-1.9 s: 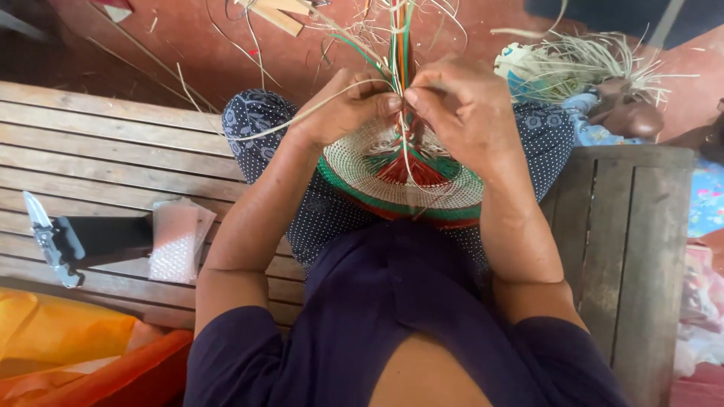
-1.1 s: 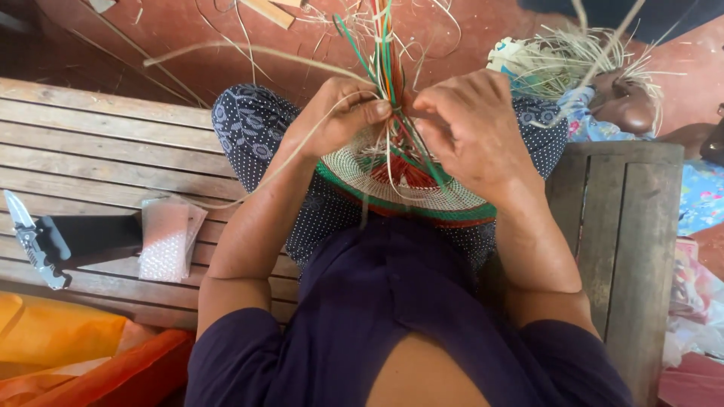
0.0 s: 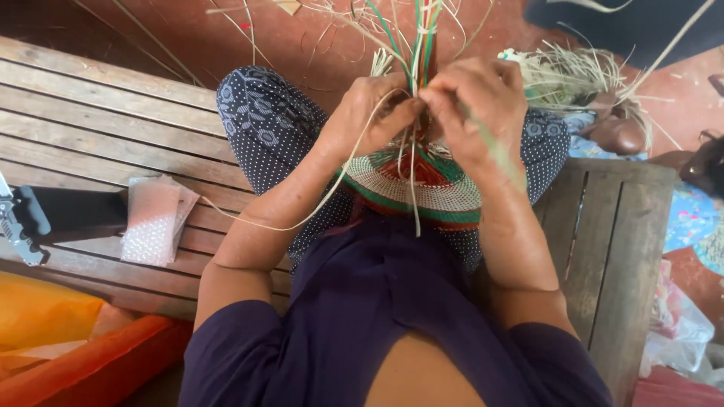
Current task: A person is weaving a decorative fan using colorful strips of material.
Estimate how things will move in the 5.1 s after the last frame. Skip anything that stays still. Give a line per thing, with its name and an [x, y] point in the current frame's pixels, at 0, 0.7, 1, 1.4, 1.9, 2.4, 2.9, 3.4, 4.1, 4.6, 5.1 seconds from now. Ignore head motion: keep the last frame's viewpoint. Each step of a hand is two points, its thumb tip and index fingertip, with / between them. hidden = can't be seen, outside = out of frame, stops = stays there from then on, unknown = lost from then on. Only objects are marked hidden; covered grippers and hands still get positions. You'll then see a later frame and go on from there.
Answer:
woven fan with green and red bands: [414, 165] [421, 168] [420, 175] [430, 177] [438, 175] [408, 174] [417, 181] [421, 181] [430, 176] [431, 176] [439, 189]
left hand: [420, 101]/[394, 116] [419, 105]/[394, 117] [412, 105]/[385, 123] [413, 114]/[394, 127] [393, 111]/[378, 129] [368, 132]/[376, 109] [389, 128]/[405, 116] [396, 129]/[409, 108] [407, 112]/[401, 128] [408, 109]/[397, 123] [409, 109]/[415, 97]
right hand: [422, 88]/[434, 95] [425, 92]/[433, 101] [415, 131]/[422, 130] [436, 112]/[433, 117] [449, 133]/[463, 102] [436, 205]/[429, 174] [431, 169]/[427, 147] [426, 89]/[436, 100] [425, 103]/[425, 107] [426, 99]/[435, 105] [405, 153]/[415, 160]

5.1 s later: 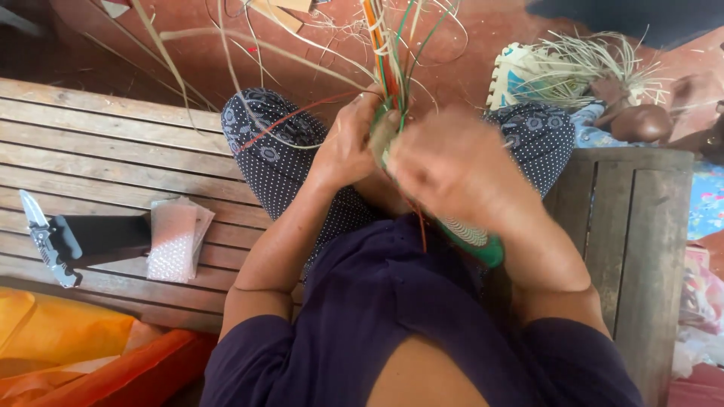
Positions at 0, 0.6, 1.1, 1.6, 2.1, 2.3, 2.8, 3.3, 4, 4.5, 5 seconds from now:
woven fan with green and red bands: [430, 190] [432, 181] [430, 186] [434, 189] [435, 190] [434, 191] [433, 183] [424, 163] [389, 157] stops
left hand: [395, 114]/[401, 102] [396, 118]/[384, 137] [394, 121]/[390, 133] [395, 119]/[395, 130] [401, 118]/[390, 136] [401, 119]/[400, 126] [399, 119]/[403, 121] [388, 96]/[394, 109] [397, 96]/[394, 115] [392, 95]/[411, 89] [392, 99]/[405, 91]
right hand: [390, 158]/[402, 164] [426, 127]/[404, 138] [425, 129]/[410, 140] [416, 125]/[414, 141] [416, 137]/[406, 143] [424, 141]/[412, 148] [413, 116]/[412, 120] [406, 82]/[410, 90] [409, 107]/[416, 89] [416, 101]/[416, 89] [416, 68]/[421, 75]

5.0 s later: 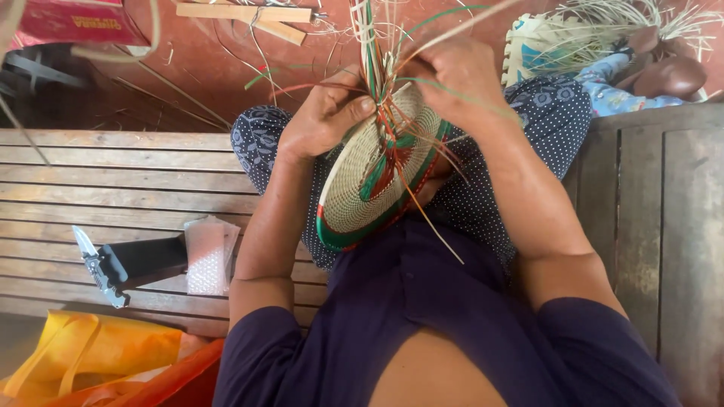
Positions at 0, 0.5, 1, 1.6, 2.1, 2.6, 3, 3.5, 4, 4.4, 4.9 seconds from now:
left hand: [374, 100]/[388, 90] [373, 91]/[374, 98] [376, 91]/[381, 95] [371, 87]/[387, 76] [383, 94]/[378, 105] [385, 102]/[394, 107] [387, 98]/[388, 113] [390, 102]/[392, 105] [384, 87]/[375, 104] [387, 90]/[370, 106] [391, 87]/[374, 102]
right hand: [401, 64]/[409, 69] [397, 73]/[395, 72] [379, 89]/[386, 90] [356, 165]/[358, 167] [401, 111]/[409, 110] [388, 119]/[399, 107] [385, 112]/[381, 107] [386, 76]/[385, 76] [411, 82]/[400, 76] [407, 76]/[396, 55] [384, 85]/[390, 85]

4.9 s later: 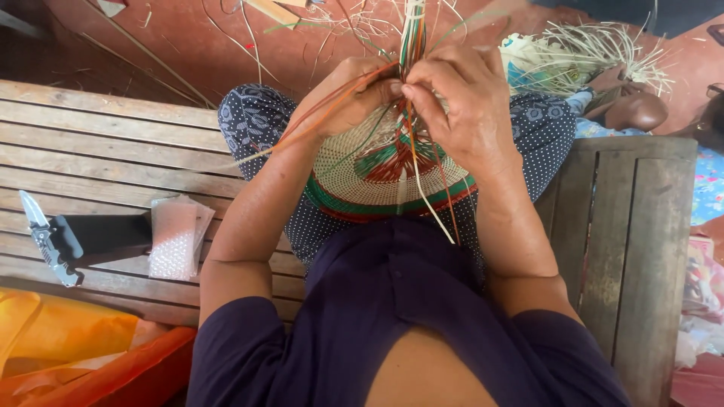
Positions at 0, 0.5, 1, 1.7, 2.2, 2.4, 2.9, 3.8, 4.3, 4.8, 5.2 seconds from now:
woven fan with green and red bands: [402, 153] [404, 155] [404, 158] [413, 161] [418, 164] [421, 164] [425, 165] [425, 162] [435, 182] [436, 180] [438, 176]
left hand: [404, 85]/[385, 98] [406, 85]/[409, 96] [407, 91]/[383, 106] [412, 95]/[396, 122] [407, 97]/[418, 98] [413, 101]/[413, 107] [399, 103]/[386, 116] [381, 102]/[400, 86] [389, 120]/[405, 117] [395, 123]/[389, 137] [394, 111]/[399, 115]
right hand: [405, 81]/[411, 82] [400, 148]/[396, 152] [411, 112]/[412, 96] [412, 85]/[423, 85] [414, 146]/[400, 140] [420, 132]/[415, 117] [431, 89]/[421, 93] [442, 182]/[439, 159] [419, 134]/[426, 112] [413, 81]/[420, 83] [412, 88]/[418, 87]

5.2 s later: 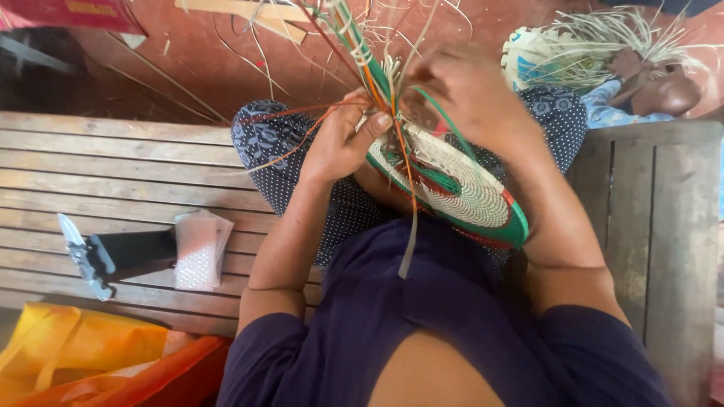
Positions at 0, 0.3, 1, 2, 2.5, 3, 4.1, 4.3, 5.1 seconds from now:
left hand: [388, 116]/[395, 119] [392, 108]/[392, 116] [396, 110]/[402, 107] [394, 114]/[406, 123] [392, 110]/[398, 111] [385, 108]/[398, 105] [388, 111]/[390, 104] [390, 108]/[387, 104] [398, 107]/[384, 108]
right hand: [405, 92]/[412, 91] [410, 99]/[402, 78] [404, 162]/[403, 162] [403, 103]/[387, 114] [403, 92]/[413, 92] [395, 182]/[399, 175] [407, 115]/[411, 120] [405, 110]/[416, 125] [399, 88]/[408, 107]

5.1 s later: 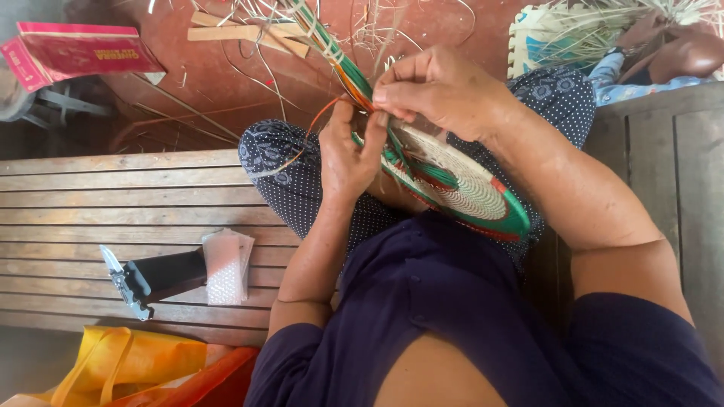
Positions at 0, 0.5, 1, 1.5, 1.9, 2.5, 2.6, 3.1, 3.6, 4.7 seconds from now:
woven fan with green and red bands: [437, 176] [366, 139] [368, 168] [375, 168] [369, 169] [366, 170] [366, 171] [374, 169] [395, 164] [400, 166]
left hand: [378, 112]/[367, 115] [320, 67]/[333, 28] [354, 107]/[347, 119] [357, 117]/[372, 95] [344, 101]/[346, 104] [348, 104]/[338, 119] [347, 102]/[332, 118] [360, 104]/[358, 112] [379, 96]/[379, 108] [371, 111]/[360, 124]
right hand: [372, 95]/[384, 112] [357, 80]/[363, 49] [377, 104]/[391, 119] [365, 67]/[370, 75] [358, 94]/[362, 95] [357, 128]/[345, 121] [363, 115]/[348, 109] [351, 80]/[351, 79] [373, 84]/[375, 77] [355, 91]/[356, 91]

